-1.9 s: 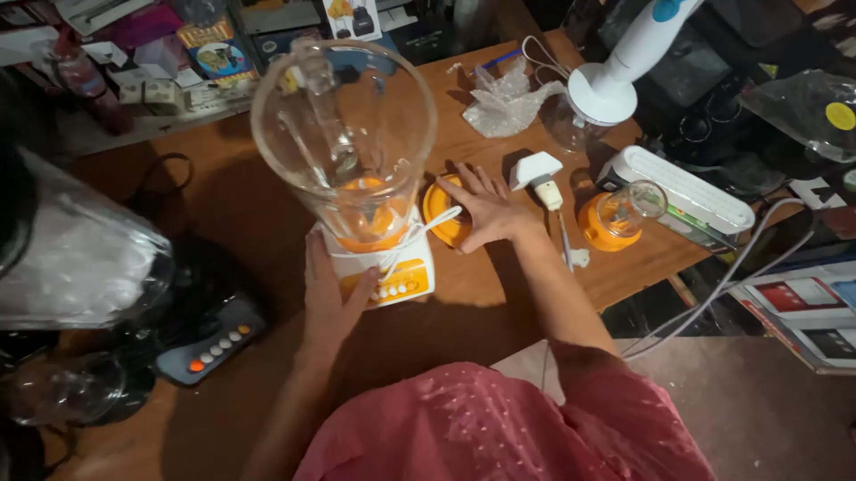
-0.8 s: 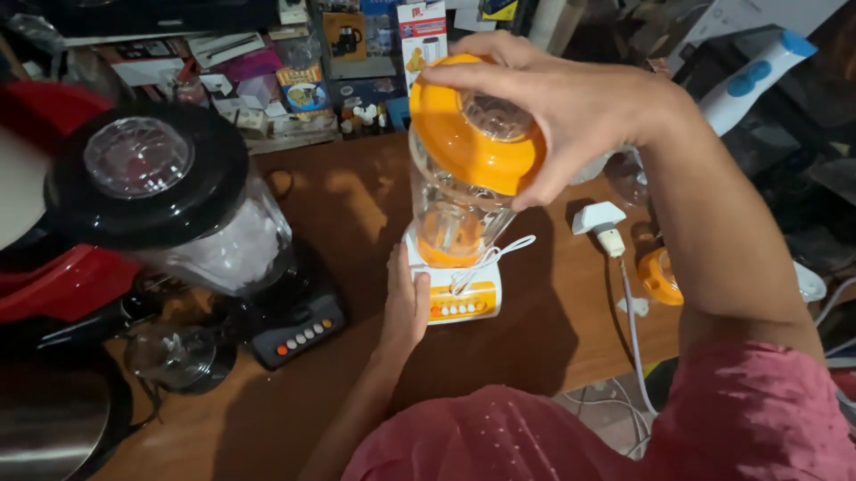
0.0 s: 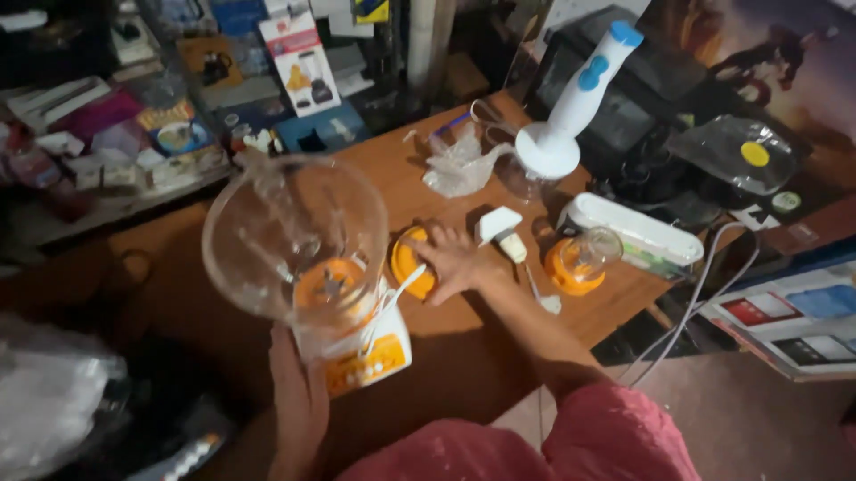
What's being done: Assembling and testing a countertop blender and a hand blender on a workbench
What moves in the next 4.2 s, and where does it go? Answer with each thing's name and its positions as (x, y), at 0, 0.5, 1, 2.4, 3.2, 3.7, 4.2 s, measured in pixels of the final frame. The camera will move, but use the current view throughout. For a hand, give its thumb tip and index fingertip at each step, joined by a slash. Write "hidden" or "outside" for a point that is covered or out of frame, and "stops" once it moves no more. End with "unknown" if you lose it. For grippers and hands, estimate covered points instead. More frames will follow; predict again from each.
orange blender lid: (417, 262) (428, 263) (428, 263) (428, 263) (428, 263) (415, 263) (443, 162)
clear bubble wrap bag: (461, 167) (449, 168) (464, 238) (332, 267) (321, 279) stops
left hand: (316, 363)/(281, 329) (290, 369)/(250, 326) (449, 437)/(363, 353) (186, 192)/(156, 179) (325, 325)/(288, 289) (318, 307)/(277, 288) (356, 318)/(202, 217)
right hand: (429, 308)/(400, 240) (458, 151)/(451, 128) (500, 252)/(524, 257) (456, 250)/(466, 123) (332, 273)/(316, 257) (428, 313)/(411, 226) (451, 229)/(437, 119)

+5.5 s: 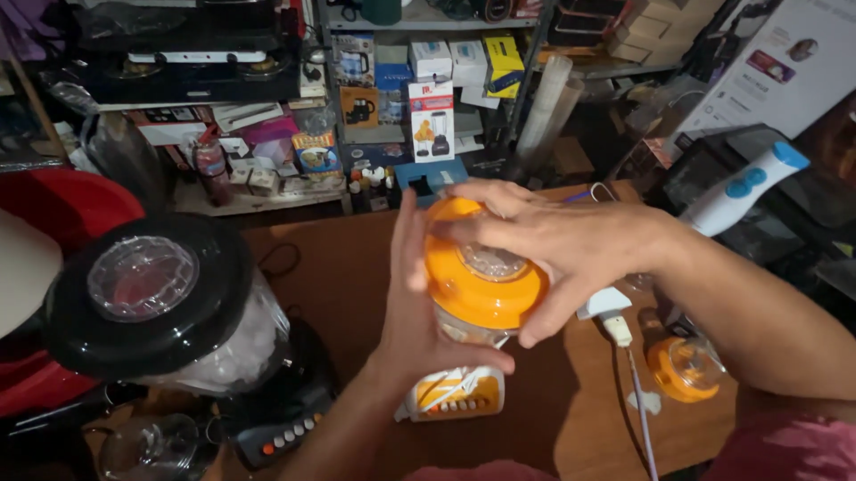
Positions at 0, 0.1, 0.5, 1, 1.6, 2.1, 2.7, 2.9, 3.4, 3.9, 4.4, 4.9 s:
orange blender lid: (484, 265) (482, 262) (484, 256) (484, 255) (483, 255) (481, 249) (287, 156) stops
white and orange countertop blender: (461, 350) (462, 360) (472, 364) (472, 364) (472, 364) (472, 364) (463, 337) (448, 326) (325, 247) (317, 251) (329, 262) (329, 262)
left hand: (505, 369)/(422, 207) (506, 335)/(442, 216) (493, 320)/(493, 274) (492, 325)/(496, 278) (464, 286)/(473, 224) (463, 301)/(449, 216) (484, 361)/(408, 271) (468, 337)/(406, 269) (357, 245)/(247, 223) (389, 302)/(304, 270) (512, 398)/(512, 380) (597, 393)/(587, 376)
right hand: (528, 342)/(437, 247) (526, 353)/(447, 223) (506, 343)/(511, 282) (477, 330)/(497, 290) (540, 302)/(497, 221) (540, 245)/(519, 205) (466, 413)/(515, 318) (458, 403)/(490, 315) (372, 324)/(361, 231) (380, 326)/(364, 244) (577, 417)/(576, 403) (659, 440)/(678, 425)

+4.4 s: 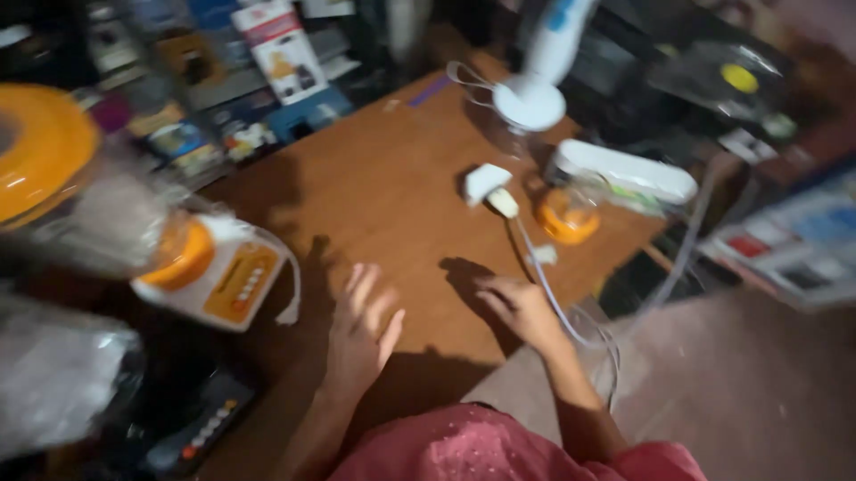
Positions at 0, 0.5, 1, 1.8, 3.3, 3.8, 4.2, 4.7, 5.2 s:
white and blue hand blender with chopper bowl: (542, 73) (542, 73) (542, 73) (521, 67) (358, 231) (345, 253) (343, 251) (353, 232) (357, 222)
left hand: (403, 308)/(395, 292) (488, 269)/(475, 258) (489, 226)/(480, 211) (437, 210)/(426, 195) (398, 285)/(338, 242) (388, 300)/(330, 258) (389, 296)/(332, 253) (394, 284)/(338, 242) (403, 283)/(336, 236)
right hand: (479, 297)/(475, 285) (548, 287)/(559, 268) (551, 138)/(592, 73) (496, 101)/(519, 83) (424, 246)/(430, 239) (415, 104)/(410, 97) (486, 104)/(489, 115) (507, 136)/(509, 124) (438, 202)/(439, 171)

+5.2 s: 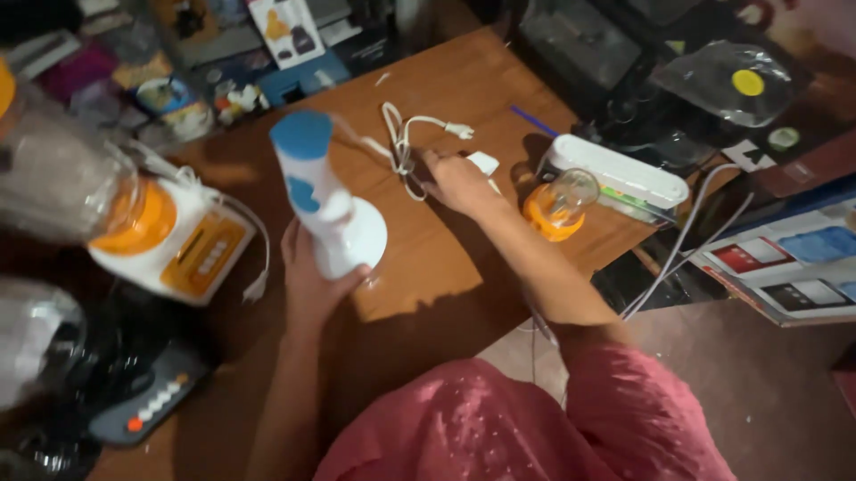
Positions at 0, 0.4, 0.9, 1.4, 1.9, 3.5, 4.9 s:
white and blue hand blender with chopper bowl: (328, 203) (327, 207) (333, 204) (333, 209) (327, 224) (324, 224) (341, 249)
white hand blender cord with plug: (404, 151) (404, 151) (457, 169) (405, 267) (400, 289) stops
left hand: (373, 270)/(307, 215) (371, 274)/(307, 220) (377, 274)/(303, 224) (370, 287)/(305, 228) (364, 284)/(288, 231) (371, 284)/(275, 229) (323, 269)/(312, 207)
right hand: (421, 188)/(425, 154) (407, 181)/(402, 175) (449, 210)/(449, 205) (417, 288)/(412, 281) (323, 254)/(340, 216) (309, 218)/(330, 180) unknown

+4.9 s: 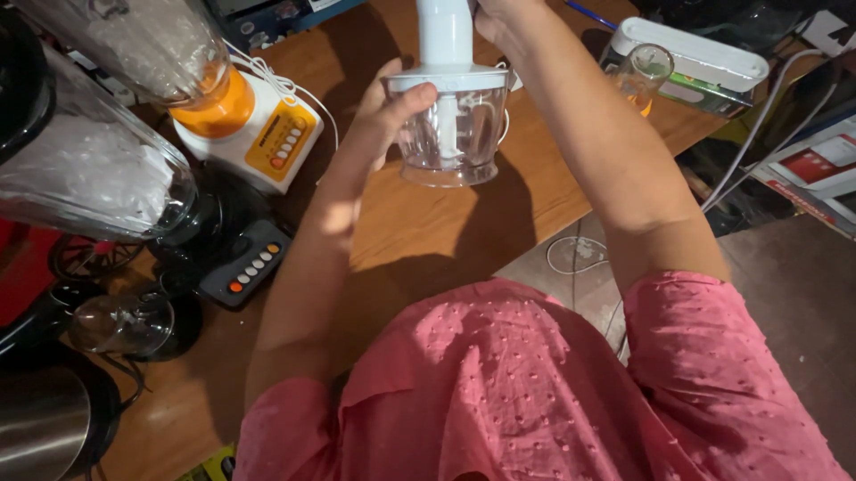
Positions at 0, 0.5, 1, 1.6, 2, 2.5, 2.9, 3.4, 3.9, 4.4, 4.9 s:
white and blue hand blender with chopper bowl: (447, 73) (445, 69) (443, 71) (434, 112) (429, 114) (423, 121) (419, 125) (408, 101) stops
white hand blender cord with plug: (510, 87) (510, 87) (510, 87) (510, 87) (510, 87) (510, 87) (510, 87) (510, 87) outside outside outside
left hand: (433, 89)/(401, 62) (391, 82)/(431, 91) (386, 91)/(424, 113) (415, 167)/(407, 112) (429, 191)/(403, 109) (424, 200)/(389, 117) (421, 205)/(385, 119) (374, 199)/(358, 182) (529, 210)/(522, 158) (517, 162)/(510, 129) (536, 150)/(527, 109)

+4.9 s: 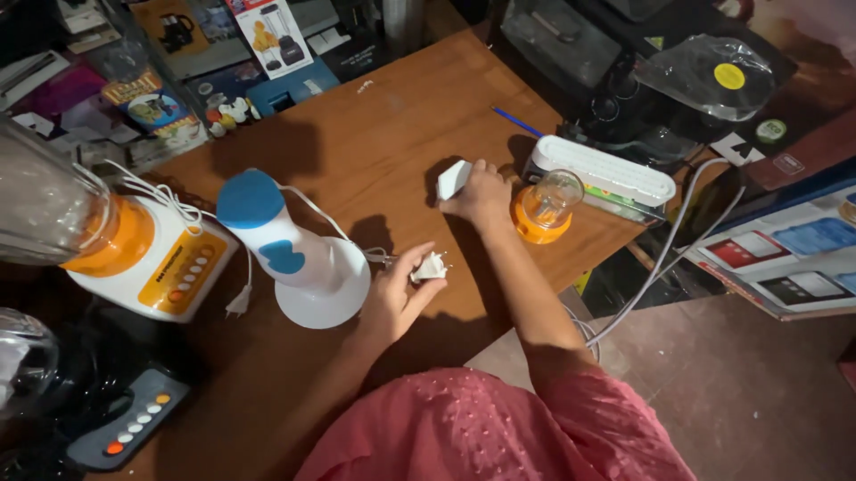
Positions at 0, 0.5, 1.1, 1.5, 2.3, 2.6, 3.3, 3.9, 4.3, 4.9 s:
white socket adapter on extension cord: (455, 180) (489, 257) (490, 289) stops
white hand blender cord with plug: (425, 267) (453, 263) (459, 295) (461, 290) (457, 285) (457, 284) (462, 285) stops
left hand: (442, 288)/(432, 247) (452, 278)/(455, 243) (457, 305)/(467, 273) (462, 307)/(466, 268) (459, 303)/(459, 267) (459, 303)/(459, 264) (462, 302)/(459, 264) (466, 306)/(460, 266) (465, 308)/(460, 268) (465, 313)/(455, 276)
right hand: (438, 212)/(478, 172) (467, 300)/(505, 220) (475, 327)/(502, 251) (479, 334)/(504, 253) (474, 332)/(495, 252) (474, 329)/(498, 249) (478, 325)/(504, 249) (478, 327)/(504, 253) (477, 326)/(503, 254) (474, 327)/(497, 257)

